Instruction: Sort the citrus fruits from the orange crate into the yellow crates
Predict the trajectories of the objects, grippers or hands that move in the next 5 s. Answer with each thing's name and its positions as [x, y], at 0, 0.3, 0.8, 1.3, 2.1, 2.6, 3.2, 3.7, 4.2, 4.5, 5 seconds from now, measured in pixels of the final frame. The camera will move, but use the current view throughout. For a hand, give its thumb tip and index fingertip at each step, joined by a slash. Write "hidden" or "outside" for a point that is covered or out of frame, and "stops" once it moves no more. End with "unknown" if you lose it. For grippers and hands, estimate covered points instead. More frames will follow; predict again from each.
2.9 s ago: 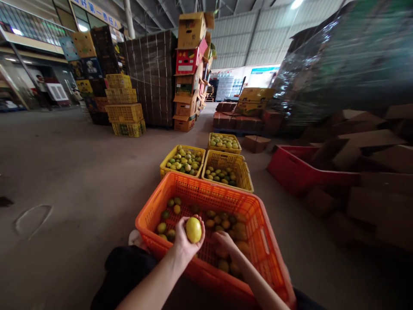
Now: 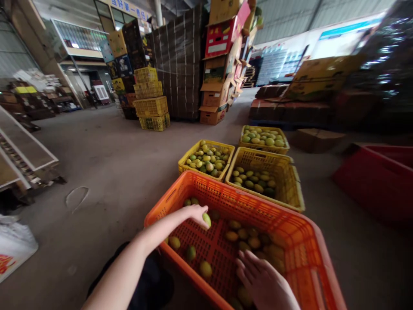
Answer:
large green lemon: [206, 220] [245, 257] [285, 290] outside [261, 279] [242, 262] [239, 250] [248, 252] [246, 261] [242, 258] [254, 247]
pointed yellow lemon: [174, 243] [174, 243] [174, 243] [186, 237] [205, 227] [216, 261] [214, 231] [221, 238] [220, 247] [218, 246] [222, 237]
left hand: [208, 226]/[207, 212] [223, 233]/[229, 225] [192, 221]/[192, 222] unknown
right hand: [252, 261]/[256, 256] [256, 249]/[245, 245] [294, 267]/[282, 258] [290, 268]/[278, 264] [277, 260]/[270, 257] [259, 263]/[254, 259] [241, 255]/[244, 243] [238, 262]/[246, 246] [253, 253]/[243, 242] [247, 250]/[238, 259] [241, 261]/[263, 246]

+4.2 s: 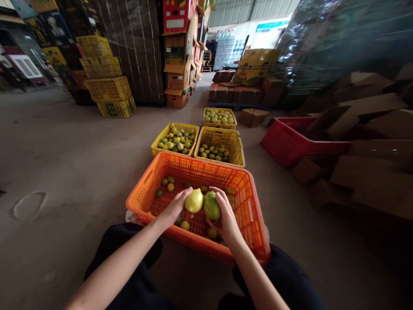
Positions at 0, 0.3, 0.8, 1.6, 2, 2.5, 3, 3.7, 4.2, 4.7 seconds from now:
large green lemon: [212, 206] [210, 205] [217, 195] [208, 193] [203, 196] [209, 204] [210, 206] [211, 204] [210, 205] [212, 194]
pointed yellow lemon: [194, 201] [193, 202] [195, 193] [192, 186] [187, 188] [193, 198] [194, 199] [194, 200] [194, 200] [194, 190]
left hand: [192, 189]/[199, 196] [188, 191]/[195, 202] [204, 204]/[192, 186] [185, 183]/[189, 184] [191, 188]/[189, 183] [189, 189]/[197, 192] [194, 189]/[199, 189] unknown
right hand: [215, 193]/[209, 190] [212, 194]/[207, 203] [208, 200]/[221, 188] [217, 197]/[213, 189] [209, 196]/[207, 193] [205, 197]/[205, 196] [212, 193]/[208, 200] [212, 193]/[207, 200] [211, 194]/[207, 200] [209, 197]/[215, 185]

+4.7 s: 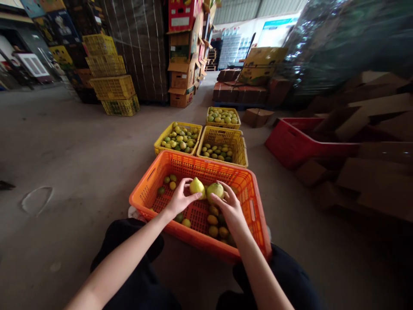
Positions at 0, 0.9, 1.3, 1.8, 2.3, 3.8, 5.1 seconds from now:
left hand: [202, 194]/[195, 183] [197, 191]/[196, 180] [192, 184]/[195, 178] [196, 187]/[198, 182] [192, 186]/[195, 181] stops
right hand: [211, 195]/[218, 183] [219, 195]/[222, 186] [221, 192]/[218, 185] [218, 192]/[216, 186] [226, 192]/[222, 188] [221, 191]/[217, 187] [219, 193]/[215, 188]

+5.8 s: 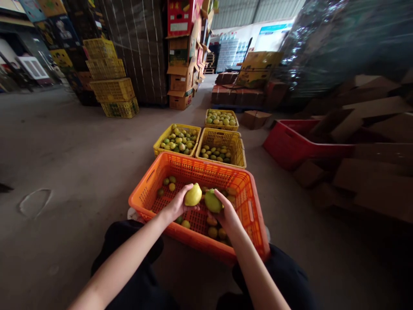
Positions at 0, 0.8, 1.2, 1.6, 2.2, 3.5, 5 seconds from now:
pointed yellow lemon: [193, 195] [187, 193] [187, 195] [188, 194] [189, 195] [187, 201] [186, 193]
left hand: [192, 185]/[198, 192] [186, 183]/[196, 185] [186, 183]/[196, 184] [184, 184]/[193, 188] [186, 187]/[189, 187] [189, 189]/[194, 193] [184, 184]/[194, 188]

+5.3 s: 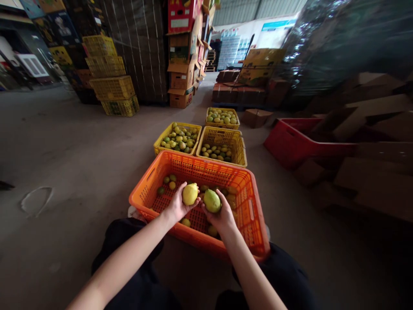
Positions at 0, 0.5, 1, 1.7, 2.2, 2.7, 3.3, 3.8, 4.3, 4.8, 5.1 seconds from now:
large green lemon: [212, 201] [211, 205] [212, 203] [213, 204] [212, 206] [215, 207] [217, 203] [215, 199] [216, 197] [222, 206] [223, 209]
pointed yellow lemon: [190, 194] [190, 196] [188, 198] [187, 198] [188, 196] [185, 195] [193, 197] [193, 194] [194, 194] [196, 203] [196, 206]
left hand: [187, 184]/[195, 185] [188, 186]/[197, 188] [189, 186]/[191, 187] [188, 186]/[190, 188] [188, 184]/[192, 187] [185, 185]/[191, 183] [191, 187]/[198, 183] [189, 188]/[195, 186] [192, 185]/[198, 184] [199, 189]/[202, 194] [200, 192]/[203, 201]
right hand: [214, 192]/[211, 191] [212, 193]/[208, 194] [212, 192]/[209, 193] [214, 193]/[208, 194] [211, 193]/[206, 196] [216, 192]/[210, 193] [220, 193]/[216, 188] [218, 195]/[214, 190] [221, 192]/[215, 190] [223, 193]/[218, 193] [222, 195]/[218, 199]

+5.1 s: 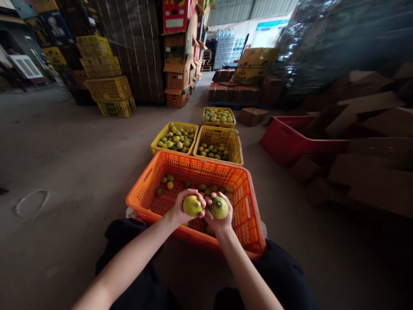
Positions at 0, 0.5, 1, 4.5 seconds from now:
large green lemon: [219, 208] [215, 201] [211, 197] hidden
pointed yellow lemon: [192, 205] [190, 198] [189, 191] hidden
left hand: [196, 191]/[198, 200] [191, 187]/[197, 189] [188, 183]/[196, 182] [181, 209]/[179, 206]
right hand: [218, 193]/[214, 197] [218, 192]/[212, 190] [216, 191]/[213, 187] unknown

